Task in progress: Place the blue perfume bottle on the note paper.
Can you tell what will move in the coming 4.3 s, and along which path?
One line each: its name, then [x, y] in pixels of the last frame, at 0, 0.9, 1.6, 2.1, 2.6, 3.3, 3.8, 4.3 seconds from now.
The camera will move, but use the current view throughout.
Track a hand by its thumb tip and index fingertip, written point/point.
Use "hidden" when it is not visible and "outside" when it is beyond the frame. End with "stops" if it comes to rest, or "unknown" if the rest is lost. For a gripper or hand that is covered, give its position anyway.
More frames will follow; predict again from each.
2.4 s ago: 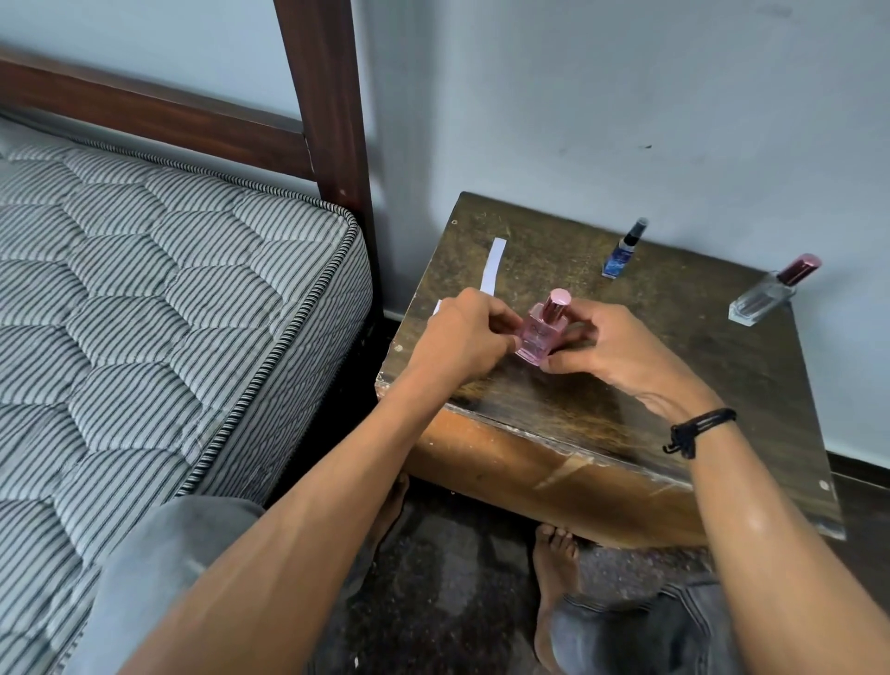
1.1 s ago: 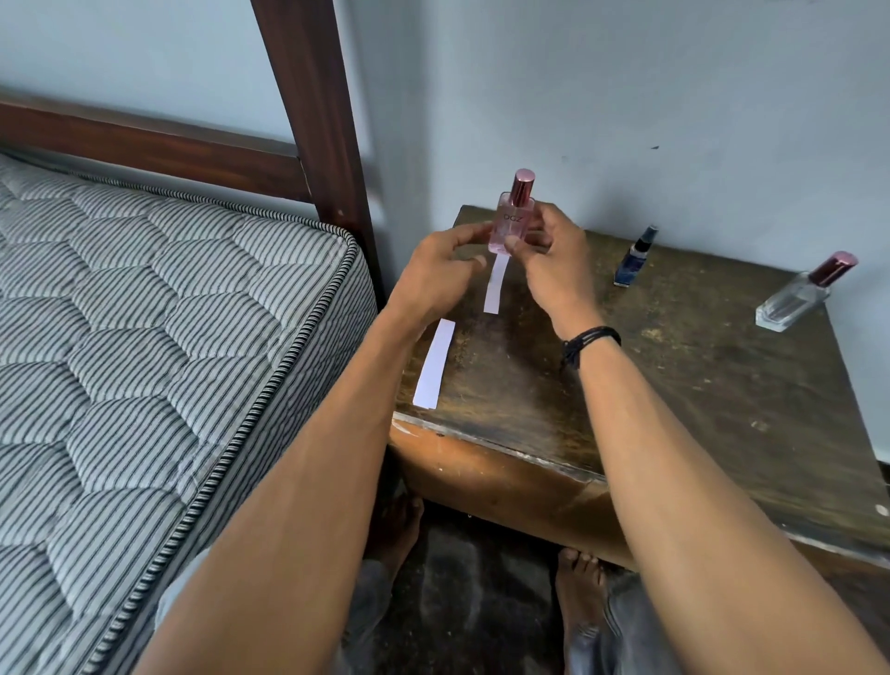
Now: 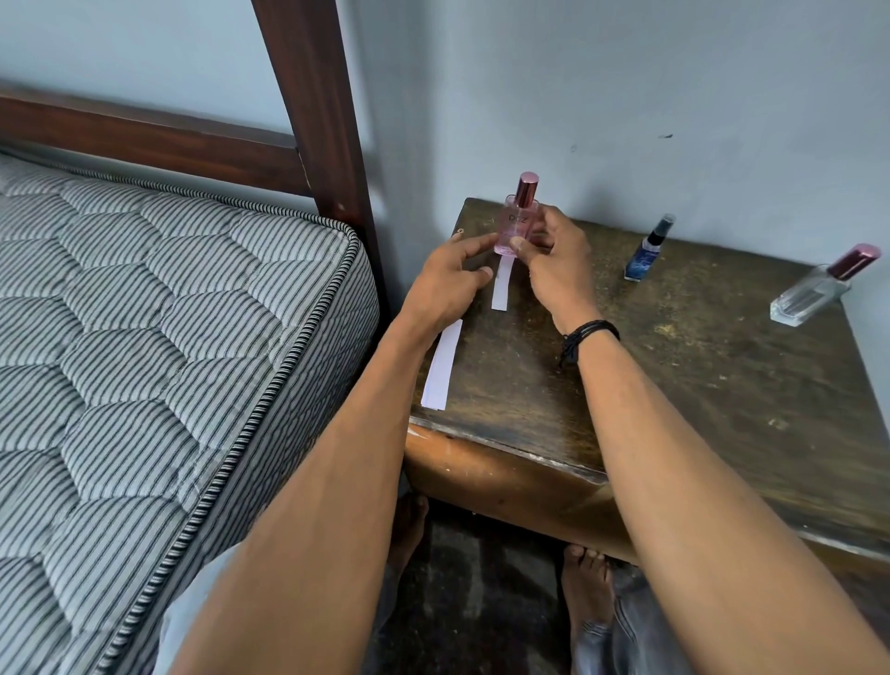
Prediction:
left hand: [488, 276]/[499, 240] [481, 275]/[496, 239] [485, 284]/[493, 235] [488, 288]/[488, 235] [488, 288]/[489, 236] [476, 279]/[478, 238] [453, 273]/[463, 255] [437, 342]/[445, 305]
right hand: [513, 242]/[513, 213] [506, 249]/[525, 207] [507, 248]/[521, 215] [505, 248]/[517, 217] [503, 249]/[516, 215] [517, 264]/[540, 213] [545, 289]/[553, 267] [466, 370]/[460, 352]

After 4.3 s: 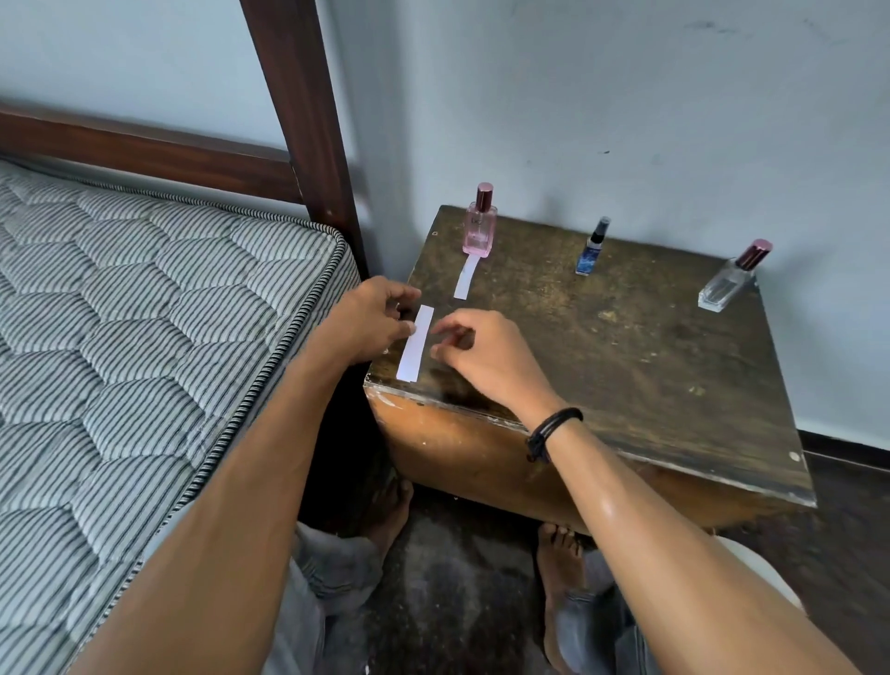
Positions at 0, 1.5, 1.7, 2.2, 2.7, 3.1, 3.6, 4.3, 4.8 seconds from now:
white paper strip: hidden hidden hidden hidden hidden hidden hidden [451, 322] [466, 296]
stack of white paper strips: [414, 342] [414, 343] [414, 343] [415, 345] [416, 347] [420, 342] [416, 333] [431, 289] [408, 306]
left hand: [411, 326]/[418, 296] [404, 355]/[422, 297] [405, 355]/[424, 293] [408, 354]/[426, 296] [412, 344]/[433, 289] [425, 331]/[434, 307] [435, 306]/[442, 291] [436, 286]/[441, 268] [418, 286]/[430, 263]
right hand: [434, 348]/[430, 333] [410, 353]/[418, 336] [415, 344]/[419, 335] [424, 337]/[422, 339] [439, 314]/[437, 314] [448, 307]/[442, 303] [439, 301]/[448, 290] [458, 304]/[448, 285] [446, 295]/[440, 290]

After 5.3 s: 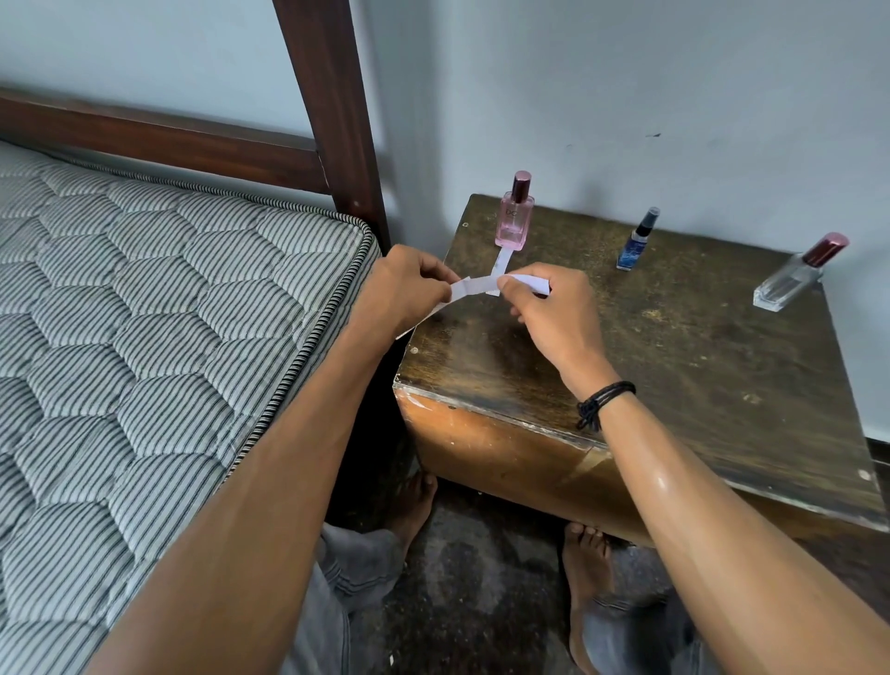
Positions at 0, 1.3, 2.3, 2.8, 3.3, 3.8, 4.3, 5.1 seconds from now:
small blue perfume bottle: [636, 242] [636, 242] [636, 242] [636, 242] [636, 242] [636, 242] [640, 241] [607, 258]
white paper strip: [506, 284] [586, 252] [618, 349] [639, 352] [634, 327] stops
stack of white paper strips: [435, 308] [462, 316] [511, 354] stops
small clear bottle cap: [652, 214] [652, 214] [652, 214] [652, 214] [652, 214] [652, 214] [651, 216] [610, 230]
left hand: [444, 294]/[460, 287] [451, 294]/[448, 288] [546, 330]/[558, 313] [547, 326]/[557, 308] [569, 399]/[573, 276] [547, 303]/[563, 301] [529, 284]/[547, 296] [545, 290]/[552, 286]
right hand: [506, 276]/[498, 279] [582, 243]/[585, 249] [625, 344]/[567, 332] [559, 371]/[563, 336] [606, 309]/[622, 310] [646, 277]/[647, 285] [608, 242]/[633, 236] [595, 270]/[596, 264]

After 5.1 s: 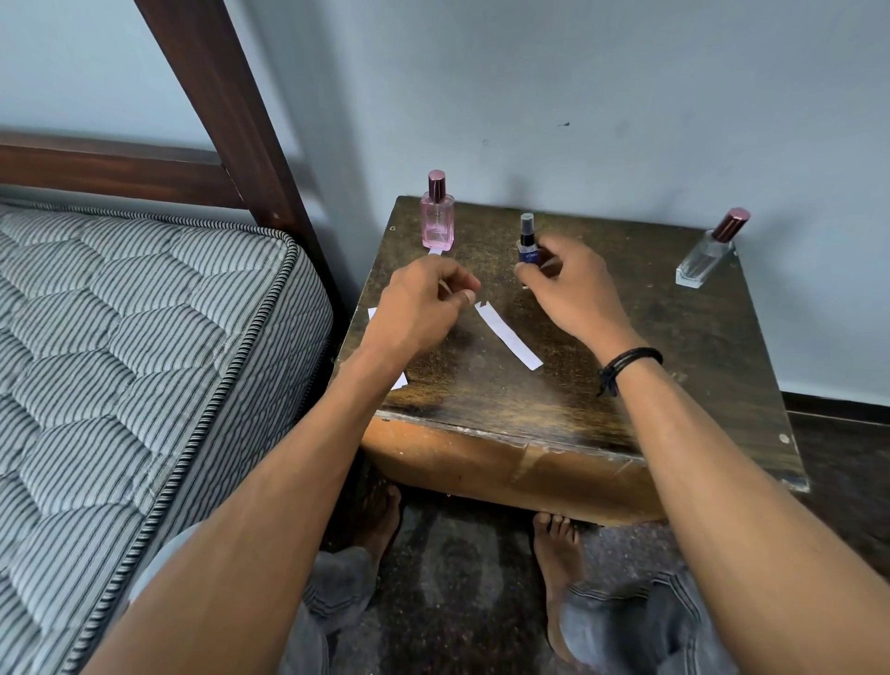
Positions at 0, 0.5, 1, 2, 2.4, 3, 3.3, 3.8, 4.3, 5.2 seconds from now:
small blue perfume bottle: [528, 250] [511, 271] [529, 300] [498, 293] [502, 298] [537, 288] [550, 285] [560, 297] [573, 312] [548, 314]
white paper strip: [508, 335] [508, 335] [508, 335] [508, 335] [508, 335] [508, 335] [508, 335] [508, 335] [540, 339] [517, 328]
small clear bottle cap: [527, 223] [498, 247] [497, 274] [463, 265] [427, 248] [444, 308] [445, 312] hidden hidden hidden
left hand: [468, 290]/[475, 285] [481, 260]/[476, 240] [495, 268]/[498, 263] [460, 262]/[466, 271] [428, 243]/[432, 251] [450, 310]/[452, 303] [447, 318]/[455, 307] [475, 305]/[465, 294] [479, 303]/[476, 301] [470, 284]/[477, 284]
right hand: [518, 264]/[520, 258] [506, 287]/[496, 271] [500, 287]/[494, 297] [480, 287]/[479, 289] [485, 286]/[481, 299] [524, 266]/[515, 255] [537, 261]/[533, 245] [548, 272]/[543, 246] [558, 287]/[551, 262] [536, 312]/[521, 285]

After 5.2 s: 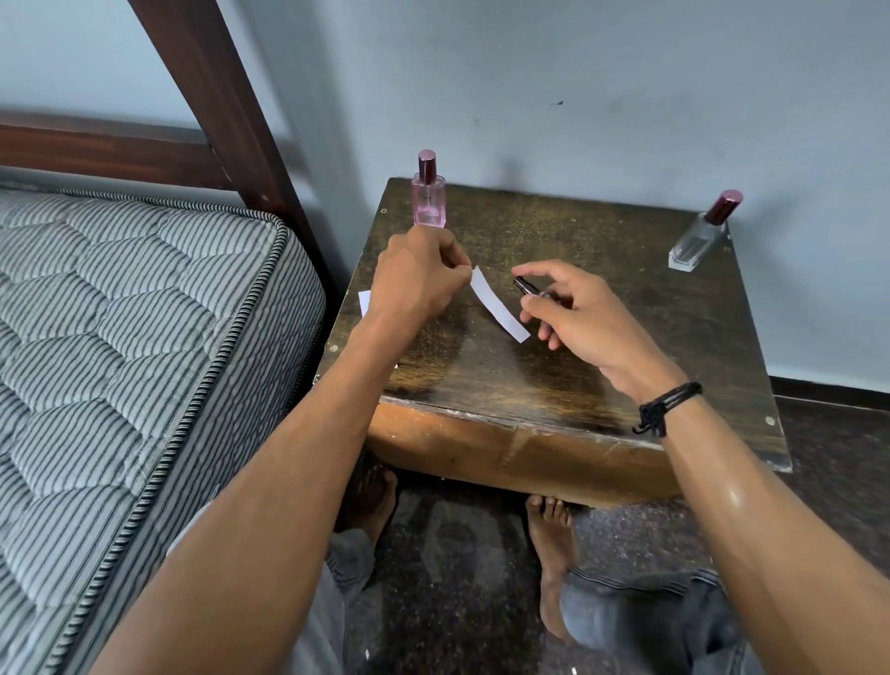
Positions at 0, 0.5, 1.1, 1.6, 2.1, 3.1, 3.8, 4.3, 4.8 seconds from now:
small blue perfume bottle: [538, 296] [524, 312] [519, 324] [519, 325] [522, 325] [515, 334] [518, 329] [520, 331] [544, 295]
white paper strip: [498, 306] [491, 310] [490, 303] [489, 305] [489, 304] [480, 307] stops
left hand: [460, 267]/[468, 267] [463, 275]/[474, 269] [472, 280]/[480, 274] [474, 281]/[481, 275] [472, 280]/[479, 274] [463, 278]/[468, 271] [461, 280]/[466, 274] [463, 281]/[467, 275] [455, 274]/[461, 266]
right hand: [526, 294]/[512, 268] [506, 316]/[493, 287] [503, 323]/[498, 303] [501, 323]/[499, 303] [502, 324]/[504, 310] [501, 331]/[497, 321] [500, 327]/[492, 312] [504, 329]/[499, 317] [531, 294]/[520, 273]

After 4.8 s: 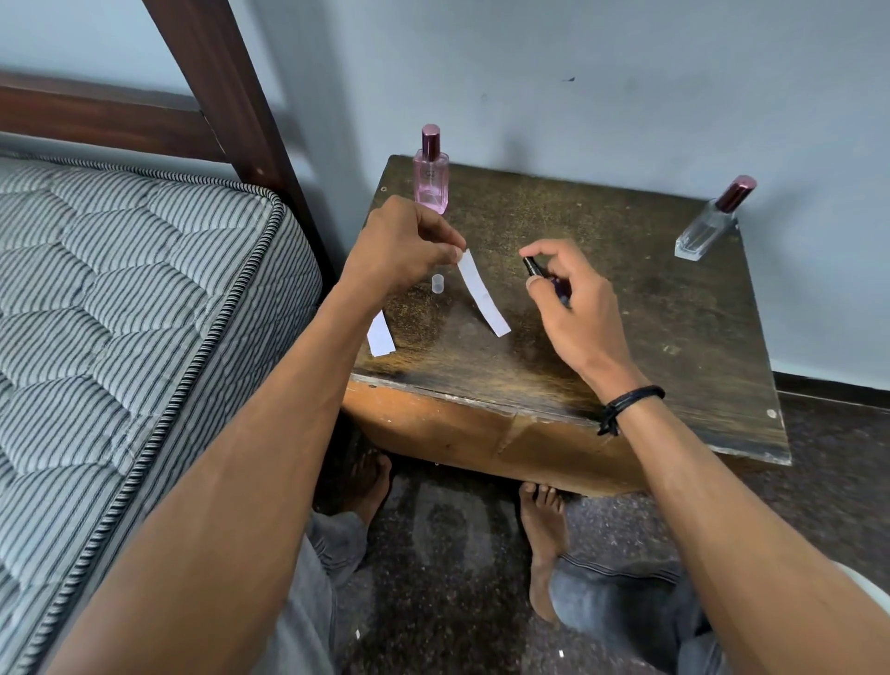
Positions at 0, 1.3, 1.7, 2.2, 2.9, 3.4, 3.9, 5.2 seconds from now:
small blue perfume bottle: [548, 280] [543, 277] [541, 276] [541, 274] [546, 266] [544, 272] [545, 270] [565, 262]
white paper strip: [481, 294] [480, 266] [480, 263] [480, 255] [478, 263] [474, 268] [471, 264] [494, 331]
left hand: [457, 256]/[462, 248] [454, 230]/[456, 220] [451, 229]/[453, 218] [451, 222]/[455, 210] [452, 226]/[456, 218] [448, 231]/[454, 225] [444, 226]/[450, 217] [488, 286]/[497, 282]
right hand: [534, 279]/[524, 256] [523, 275]/[532, 245] [521, 277]/[530, 248] [521, 277]/[530, 247] [529, 267]/[540, 240] [542, 259]/[549, 236] [542, 258]/[549, 238] [568, 248]/[578, 231]

